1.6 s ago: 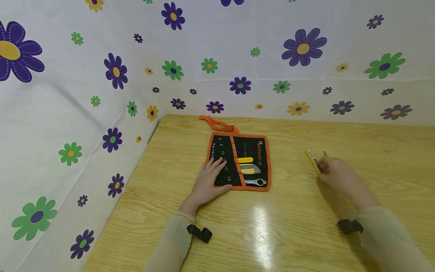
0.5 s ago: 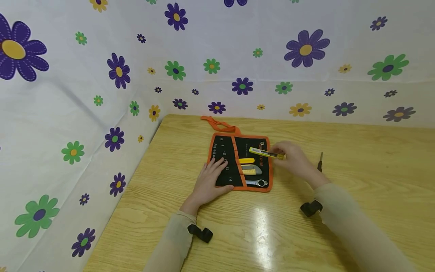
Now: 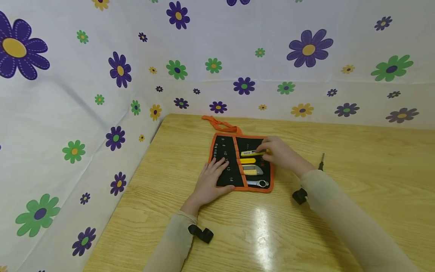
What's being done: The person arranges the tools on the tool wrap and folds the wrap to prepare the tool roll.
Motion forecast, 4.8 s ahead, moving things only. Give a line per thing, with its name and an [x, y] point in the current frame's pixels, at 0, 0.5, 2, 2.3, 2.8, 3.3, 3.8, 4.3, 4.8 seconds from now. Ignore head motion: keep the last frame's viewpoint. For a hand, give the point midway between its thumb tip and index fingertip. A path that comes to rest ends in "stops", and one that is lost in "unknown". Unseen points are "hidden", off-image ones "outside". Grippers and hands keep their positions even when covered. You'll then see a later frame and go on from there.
yellow utility knife: [254, 153] [251, 154] [248, 153] [245, 153] stops
right hand: [260, 153] [257, 154] [258, 154] [252, 154] [259, 153] [300, 154] [315, 160] [311, 168] [317, 165]

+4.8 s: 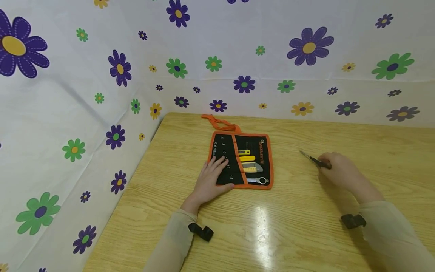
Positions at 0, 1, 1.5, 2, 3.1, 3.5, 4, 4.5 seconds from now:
black-handled screwdriver: [315, 161] [271, 145] [257, 145] [254, 144] [249, 145] [244, 147] stops
right hand: [317, 163] [272, 147] [259, 146] [256, 144] [253, 144] [248, 145] [252, 147] [251, 178]

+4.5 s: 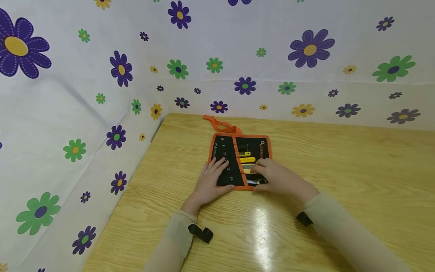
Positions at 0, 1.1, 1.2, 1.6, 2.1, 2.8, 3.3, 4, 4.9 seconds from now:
left hand: [233, 172] [230, 167] [228, 165] [216, 161] [217, 163] [222, 166] [220, 165] [219, 163] [223, 166]
right hand: [251, 180] [256, 174] [257, 173] [257, 163] [254, 170] [258, 164] [257, 161] [254, 167] [254, 167]

